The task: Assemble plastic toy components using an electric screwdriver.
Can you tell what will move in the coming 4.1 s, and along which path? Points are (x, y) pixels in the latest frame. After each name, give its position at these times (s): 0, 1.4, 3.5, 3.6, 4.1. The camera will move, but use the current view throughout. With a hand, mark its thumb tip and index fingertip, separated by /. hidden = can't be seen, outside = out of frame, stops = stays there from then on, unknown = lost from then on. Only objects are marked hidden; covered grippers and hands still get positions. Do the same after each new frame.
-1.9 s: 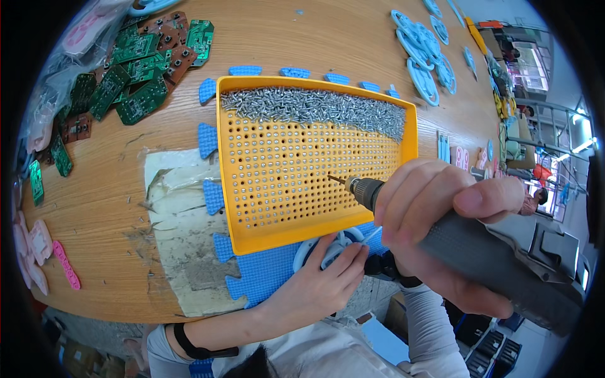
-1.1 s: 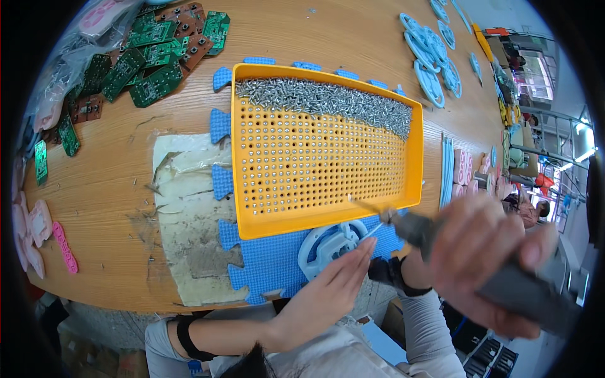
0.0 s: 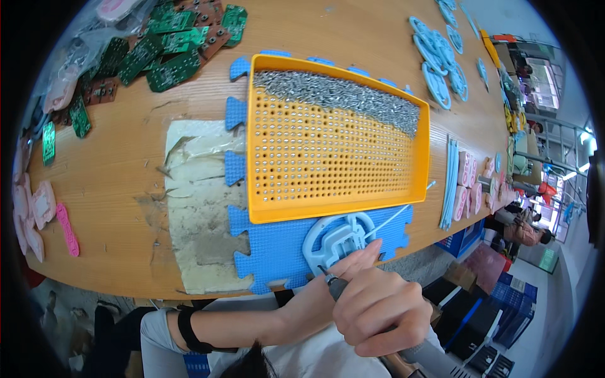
grey electric screwdriver: (397, 340) (490, 229) (460, 333) (499, 281) (492, 222)
left hand: (355, 296)/(371, 261) (344, 286)/(362, 258) (343, 282)/(370, 240) (356, 273)/(375, 227) (352, 273)/(368, 227)
right hand: (372, 354)/(364, 344) (499, 280)/(484, 187) (450, 346)/(443, 338) (508, 327)/(513, 278) (510, 266)/(487, 176)

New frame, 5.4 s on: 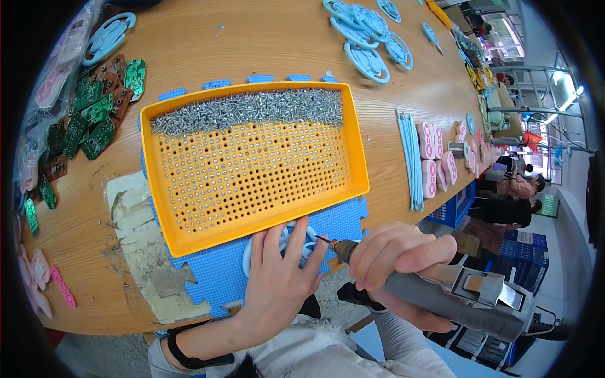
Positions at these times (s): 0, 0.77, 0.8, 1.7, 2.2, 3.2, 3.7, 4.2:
grey electric screwdriver: (435, 288) (443, 291) (434, 275) (272, 196) stops
blue steering wheel base shell: (398, 51) (398, 51) (398, 51) (389, 48) (383, 164) (258, 288) stops
left hand: (313, 274)/(320, 243) (314, 274)/(318, 240) (313, 273)/(317, 239) (167, 357)/(154, 341) (66, 198)/(62, 192) (241, 291)/(248, 282) (240, 289)/(247, 279) (259, 294)/(247, 278)
right hand: (437, 348)/(411, 261) (386, 318)/(358, 273) (385, 307)/(350, 262) (383, 60)/(388, 54) (378, 160)/(387, 149) (275, 261)/(279, 237) (274, 266)/(278, 240) (295, 245)/(298, 225)

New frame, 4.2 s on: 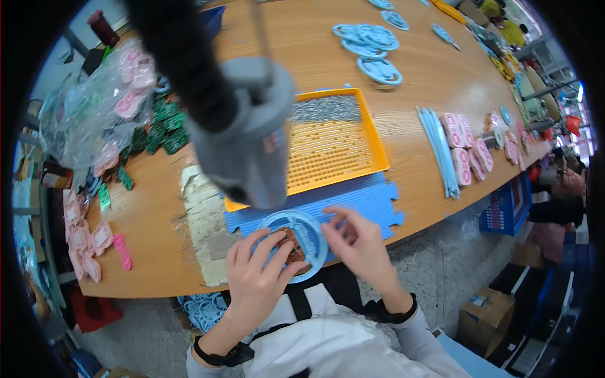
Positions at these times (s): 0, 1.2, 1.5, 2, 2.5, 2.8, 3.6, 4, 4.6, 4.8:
grey electric screwdriver: (246, 142) (246, 142) (246, 142) (246, 142) (246, 142) (246, 142) (367, 158) (342, 143) (328, 150) (284, 176)
blue steering wheel base shell: (291, 246) (285, 247) (287, 248) (289, 247) (287, 243) (286, 242) (266, 237) (266, 230) stops
brown circuit board: (288, 248) (286, 248) (288, 250) (294, 250) (294, 247) (296, 248) (302, 249) stops
thin blue antenna rod: hidden (390, 208) (354, 231) (355, 222) (353, 218) (351, 216) (341, 220) stops
left hand: (299, 266)/(288, 248) (295, 269)/(288, 244) (295, 269)/(290, 244) (301, 269)/(293, 246) (304, 265)/(295, 244) (304, 265)/(295, 243) (310, 268)/(300, 246) stops
right hand: (332, 223)/(335, 206) (390, 209)/(384, 197) (354, 239)/(341, 230) (355, 231)/(340, 226) (351, 225)/(338, 223) (350, 225)/(343, 214) (410, 221)/(299, 101) (342, 200)/(278, 105) (306, 225)/(265, 124) (353, 287)/(302, 136)

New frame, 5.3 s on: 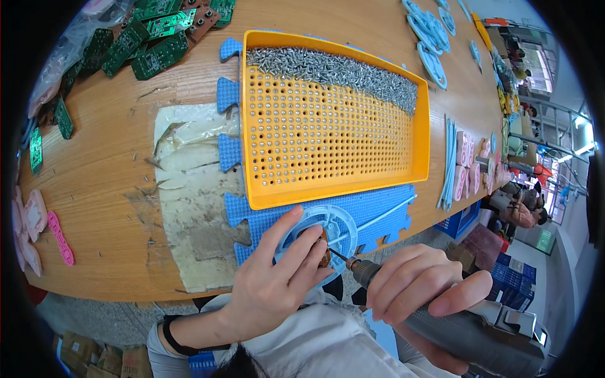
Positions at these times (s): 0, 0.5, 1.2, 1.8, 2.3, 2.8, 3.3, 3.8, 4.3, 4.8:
grey electric screwdriver: (449, 317) (437, 327) (468, 314) (478, 192) (490, 292) (425, 348) (402, 352) (443, 338) (490, 184) (489, 188)
left hand: (320, 272)/(320, 247) (318, 274)/(319, 249) (318, 272)/(319, 247) (319, 268)/(322, 248) (317, 265)/(327, 225) (320, 263)/(330, 219) (322, 262)/(325, 220) (321, 265)/(328, 220) (324, 269)/(323, 223) (321, 267)/(321, 223)
right hand: (425, 335)/(437, 309) (398, 345)/(408, 317) (478, 365)/(499, 314) (500, 307)/(457, 115) (514, 358)/(529, 287) (402, 362)/(404, 347) (377, 360)/(384, 351) (447, 367)/(446, 357) (513, 282)/(486, 121) (539, 317)/(529, 170)

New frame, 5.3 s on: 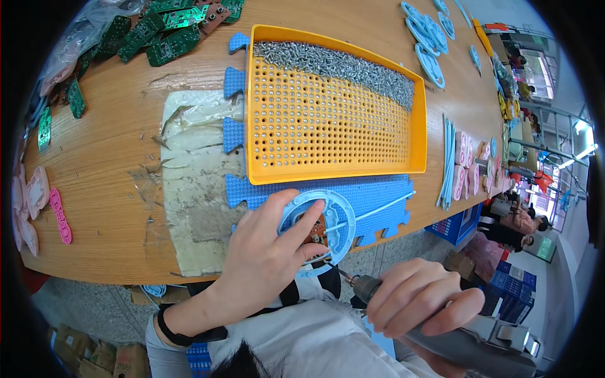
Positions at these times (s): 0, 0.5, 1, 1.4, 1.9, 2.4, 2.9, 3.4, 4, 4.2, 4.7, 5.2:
grey electric screwdriver: (444, 331) (407, 334) (433, 320) (494, 213) (470, 146) (469, 145) (478, 283) (447, 289) (475, 295) (474, 287) (497, 267) (474, 153)
blue steering wheel base shell: (316, 232) (315, 232) (315, 232) (316, 234) (316, 234) (316, 233) (317, 233) (317, 232) (312, 230) (311, 231) (324, 231) (296, 229)
brown circuit board: (315, 233) (313, 232) (315, 233) (314, 232) (314, 232) (314, 231) (315, 231) (315, 231) (309, 227) (309, 227) (322, 227) (293, 225)
left hand: (317, 254)/(318, 207) (315, 253)/(316, 207) (317, 252)/(316, 206) (319, 254)/(311, 210) (320, 255)/(310, 210) (319, 255)/(309, 210) (320, 253)/(311, 208) (318, 252)/(310, 208) (315, 246)/(309, 207) (312, 246)/(307, 207) (325, 247)/(322, 207) (295, 243)/(288, 203)
right hand: (420, 341)/(421, 325) (378, 344)/(390, 330) (387, 329)/(398, 322) (513, 330)/(517, 159) (515, 237)/(439, 63) (507, 255)/(432, 81) (490, 377)/(502, 282) (434, 349)/(414, 282) (389, 349)/(366, 262) (391, 320)/(366, 263) (458, 305)/(394, 220) (456, 76)/(441, 68)

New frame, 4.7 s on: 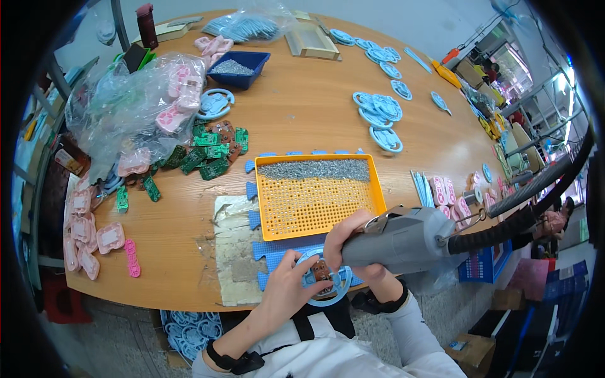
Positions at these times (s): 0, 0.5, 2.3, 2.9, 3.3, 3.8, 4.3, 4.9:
grey electric screwdriver: (397, 244) (382, 190) stops
blue steering wheel base shell: (322, 277) (302, 276) (292, 278) (300, 283) (302, 281) (300, 284) (309, 287) (317, 300)
blue steering wheel cover shell: (386, 139) (384, 137) (317, 271) (303, 279) (303, 278) (300, 284) (308, 286) (315, 298)
brown circuit board: (320, 274) (300, 274) hidden hidden hidden hidden hidden hidden
thin blue antenna rod: hidden (353, 259) (366, 258) (355, 265) (353, 264) (354, 263) (356, 260) (359, 254)
left hand: (325, 288)/(318, 260) (303, 287)/(294, 259) (261, 277)/(259, 257) (274, 290)/(274, 264) (283, 279)/(279, 259) (289, 287)/(288, 269) (304, 296)/(300, 278) (326, 306)/(317, 277)
right hand: (377, 275)/(330, 240) (396, 138)/(392, 136) (327, 296)/(315, 268) (311, 300)/(293, 277) (302, 308)/(288, 271) (292, 307)/(276, 260) (303, 288)/(294, 250) (313, 315)/(315, 298)

